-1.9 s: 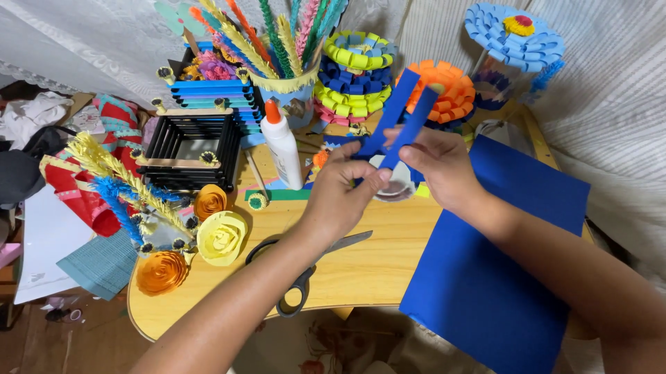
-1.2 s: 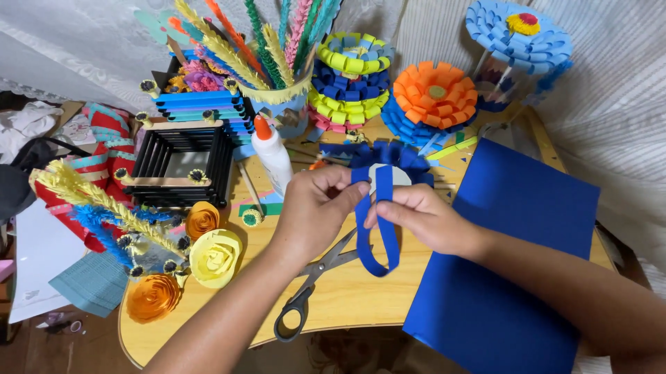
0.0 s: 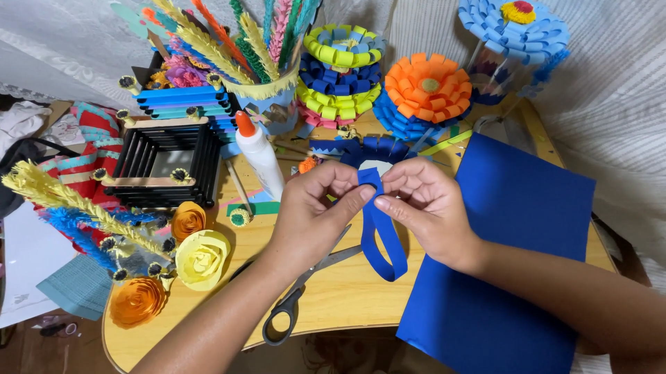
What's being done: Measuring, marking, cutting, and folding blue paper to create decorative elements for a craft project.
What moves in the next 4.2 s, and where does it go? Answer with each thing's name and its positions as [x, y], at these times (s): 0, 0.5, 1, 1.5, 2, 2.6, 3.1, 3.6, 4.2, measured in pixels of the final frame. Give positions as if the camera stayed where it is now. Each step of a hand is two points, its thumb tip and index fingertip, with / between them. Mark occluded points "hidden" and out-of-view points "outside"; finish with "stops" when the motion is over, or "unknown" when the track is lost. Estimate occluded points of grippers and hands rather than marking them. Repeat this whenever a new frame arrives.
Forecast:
folded blue paper strip: [381, 224] [385, 226] [384, 222] [383, 225] [385, 227] [383, 229] [384, 228] [377, 227] [387, 190]
left hand: [371, 185]/[371, 186] [369, 195]/[365, 160] [369, 191]/[370, 165] [364, 187]/[365, 167] [366, 187]/[369, 173] [367, 189]/[370, 175] [368, 190]/[371, 178] [356, 182]/[359, 171] [383, 222]/[380, 221]
right hand: [378, 200]/[384, 179] [379, 203]/[387, 176] [387, 198]/[383, 179] [382, 202]/[381, 181] [383, 202]/[380, 181] [384, 204]/[380, 182] [381, 203]/[377, 180] [372, 216]/[368, 206] [390, 181]/[387, 155]

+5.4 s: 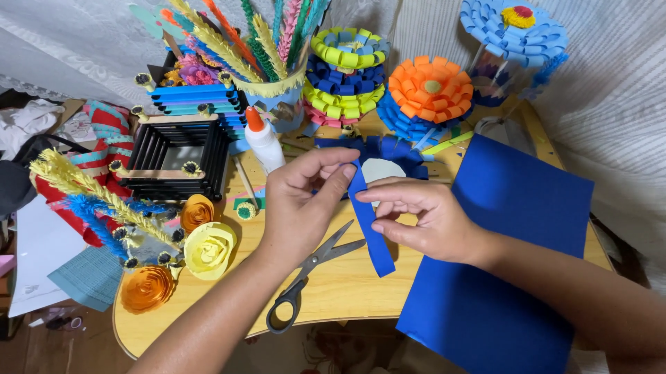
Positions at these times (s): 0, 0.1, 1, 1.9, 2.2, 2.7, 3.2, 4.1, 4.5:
black-handled scissors: [310, 264] [310, 264] [310, 264] [310, 264] [310, 264] [310, 264] [319, 290] [333, 280] [344, 266]
folded blue paper strip: [368, 218] [369, 219] [368, 216] [394, 157] [391, 158] [387, 161] [386, 164] [390, 163] [384, 170]
left hand: [353, 169]/[360, 153] [352, 167]/[359, 153] [344, 163]/[350, 149] [385, 225]/[381, 240] [382, 226]/[375, 239] [275, 298]/[275, 278] [280, 289]/[278, 286] [273, 291]/[318, 236] [295, 279]/[332, 230]
right hand: [377, 223]/[361, 195] [376, 221]/[360, 195] [375, 226]/[360, 206] [397, 173]/[391, 139] [393, 175]/[387, 140] [389, 176]/[385, 145] [388, 177]/[383, 147] [392, 176]/[385, 147] [387, 183]/[382, 153]

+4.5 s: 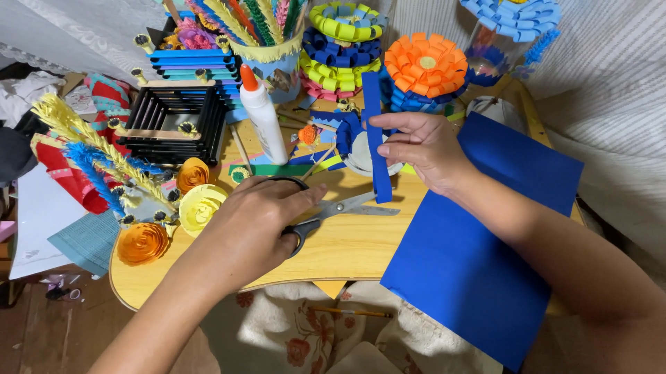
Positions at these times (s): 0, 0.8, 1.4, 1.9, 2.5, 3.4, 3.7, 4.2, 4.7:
black-handled scissors: [328, 210] [336, 214] [340, 236] [343, 225] [335, 210] stops
folded blue paper strip: [376, 138] [374, 141] [385, 127] [373, 144] [371, 148] [346, 153] [345, 161] [375, 151] [365, 155]
left hand: [285, 236]/[322, 191] [284, 233]/[333, 197] [291, 246]/[330, 216] [307, 245]/[311, 230] [340, 147]/[343, 156] [320, 132]/[332, 130] [323, 134]/[327, 129] [359, 177]/[353, 177] [355, 183]/[345, 185]
right hand: [378, 151]/[374, 122] [375, 155]/[371, 124] [385, 142]/[381, 111] [377, 158]/[370, 125] [377, 157]/[370, 109] [350, 213]/[335, 197] [350, 205]/[336, 193] [382, 143]/[361, 132] [369, 164]/[357, 152]

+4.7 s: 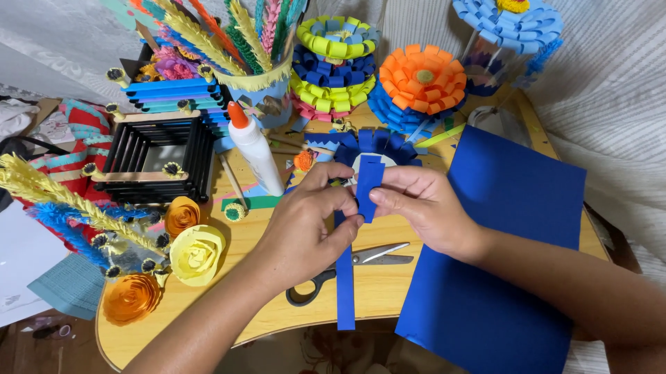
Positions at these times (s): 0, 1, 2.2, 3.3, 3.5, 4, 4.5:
folded blue paper strip: [368, 187] [366, 221] [365, 222] [356, 210] [356, 213] [365, 188] [366, 173]
left hand: [360, 220]/[349, 223] [361, 203]/[355, 205] [352, 203]/[363, 198] [335, 186]/[342, 181] [336, 187]/[343, 183] [362, 215]/[349, 183] [364, 211]/[354, 184]
right hand: [373, 196]/[359, 181] [361, 214]/[359, 227] [358, 215]/[363, 236] [359, 222]/[359, 209] [355, 224]/[347, 211] [370, 205]/[363, 179] [369, 197]/[365, 170]

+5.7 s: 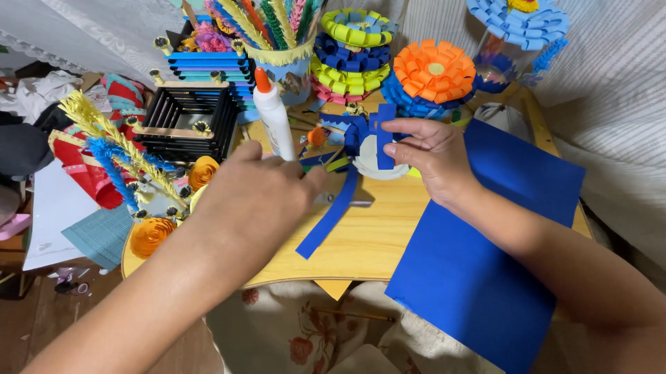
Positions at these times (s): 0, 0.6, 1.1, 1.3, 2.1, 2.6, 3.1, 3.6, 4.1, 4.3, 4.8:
black-handled scissors: [323, 198] [309, 183] [320, 181] [315, 184] [340, 186] [337, 189] [346, 240] [302, 184] [324, 198] [327, 201] [337, 199]
folded blue paper strip: [386, 137] [386, 140] [385, 142] [386, 140] [380, 147] [377, 150] [379, 151] [331, 216] stops
blue paper strip: [331, 215] [331, 215] [331, 215] [331, 215] [331, 215] [331, 215] [331, 215] [373, 222] [376, 231] [379, 232] [381, 235]
left hand: [275, 202]/[305, 185] [249, 213]/[291, 157] [266, 206]/[303, 159] [258, 210]/[298, 159] [293, 203]/[329, 162] [288, 200]/[330, 171] [285, 232]/[341, 221] [253, 210]/[289, 186] [284, 215]/[287, 216] [284, 220]/[293, 218] [322, 216]/[330, 208]
right hand: [382, 150]/[384, 125] [391, 146]/[387, 126] [389, 149]/[385, 127] [390, 149]/[386, 126] [382, 157]/[378, 136] [379, 162]/[376, 142] [378, 162]/[375, 141] [390, 226]/[370, 214] [393, 227]/[385, 223] [391, 228]/[386, 225] [394, 228]/[389, 227]

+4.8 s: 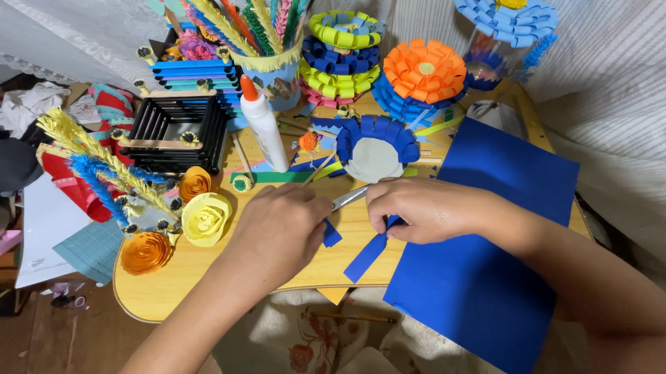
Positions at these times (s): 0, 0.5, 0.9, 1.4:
blue paper strip: [377, 244] [376, 167] [366, 150] [344, 147]
left hand: [316, 225]/[325, 217] [337, 149]/[348, 116] [329, 160]/[351, 124] [345, 147]/[337, 110]
right hand: [390, 233]/[385, 233] [378, 169]/[374, 165] [375, 163]/[369, 154] [361, 181]/[364, 177]

